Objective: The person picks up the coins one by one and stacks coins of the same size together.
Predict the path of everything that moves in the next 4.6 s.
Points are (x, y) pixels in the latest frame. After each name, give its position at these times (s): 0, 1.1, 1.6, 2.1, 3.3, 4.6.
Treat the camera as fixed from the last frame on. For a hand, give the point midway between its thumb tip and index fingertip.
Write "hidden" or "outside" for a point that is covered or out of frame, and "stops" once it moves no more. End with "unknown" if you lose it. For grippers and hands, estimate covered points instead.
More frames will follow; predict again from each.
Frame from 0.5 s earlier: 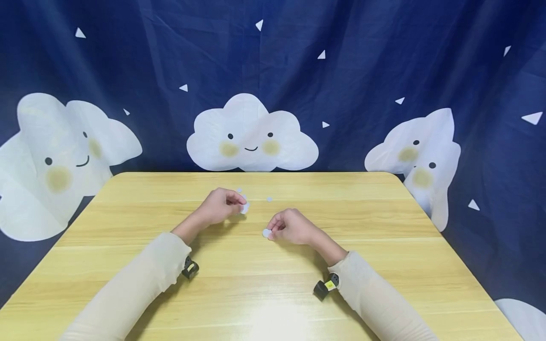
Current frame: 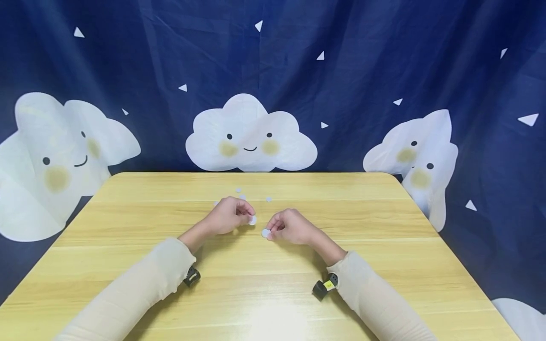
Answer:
large silver coin: (253, 220) (263, 232) stops
left hand: (250, 219) (260, 233) (261, 232) (259, 235) (261, 237) (224, 196)

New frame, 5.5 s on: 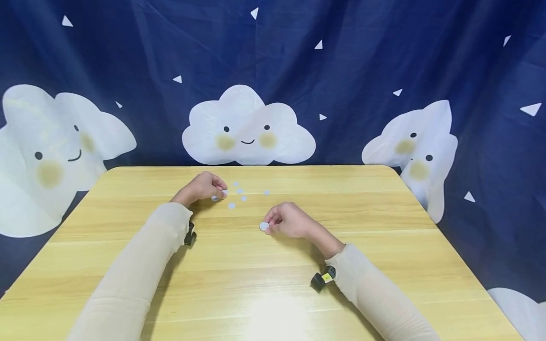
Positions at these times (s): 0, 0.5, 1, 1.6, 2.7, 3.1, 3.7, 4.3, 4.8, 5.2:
large silver coin: (224, 192) (225, 193) (223, 191) (223, 188) (236, 205) (243, 216) (255, 225) (260, 225) stops
left hand: (223, 193) (223, 194) (222, 190) (219, 186) (233, 203) (239, 213) (251, 224) (256, 226) stops

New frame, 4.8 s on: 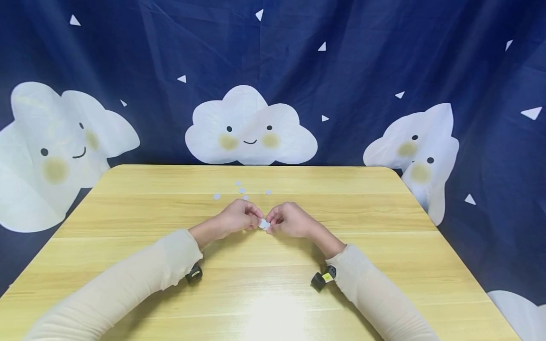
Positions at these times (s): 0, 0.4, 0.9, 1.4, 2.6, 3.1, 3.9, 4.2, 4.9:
left hand: (258, 223) (260, 224) (260, 224) (256, 223) (261, 229) (261, 229) (238, 202) (230, 195) (233, 204)

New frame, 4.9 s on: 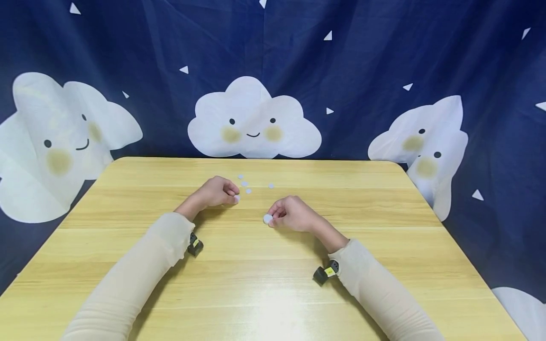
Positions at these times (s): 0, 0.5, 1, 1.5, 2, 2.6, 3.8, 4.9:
medium silver coin: (237, 198) (238, 205) (245, 216) (247, 220) stops
left hand: (235, 198) (236, 208) (240, 218) (244, 222) stops
right hand: (267, 222) (267, 222) (267, 222) (267, 222) (267, 222) (268, 222) (249, 186) (243, 185)

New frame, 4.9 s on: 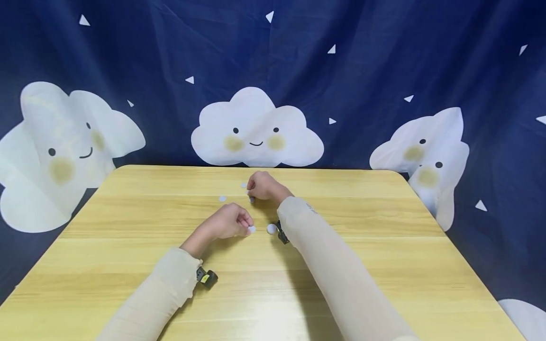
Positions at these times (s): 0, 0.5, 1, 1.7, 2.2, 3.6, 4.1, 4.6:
medium silver coin: (248, 193) (247, 194) (247, 193) (247, 189) (254, 198) (254, 225) stops
right hand: (246, 193) (246, 193) (245, 194) (249, 187) (255, 196) (253, 222) (253, 224) (253, 228)

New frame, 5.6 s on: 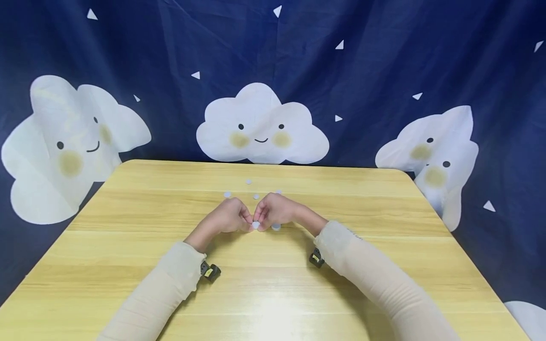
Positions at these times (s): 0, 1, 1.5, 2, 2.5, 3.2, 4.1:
medium silver coin: (227, 194) (227, 194) (228, 195) (225, 197) (225, 198) (234, 204) (244, 220)
left hand: (248, 229) (217, 198) (224, 195) (223, 199) (221, 199) (230, 205) (240, 219)

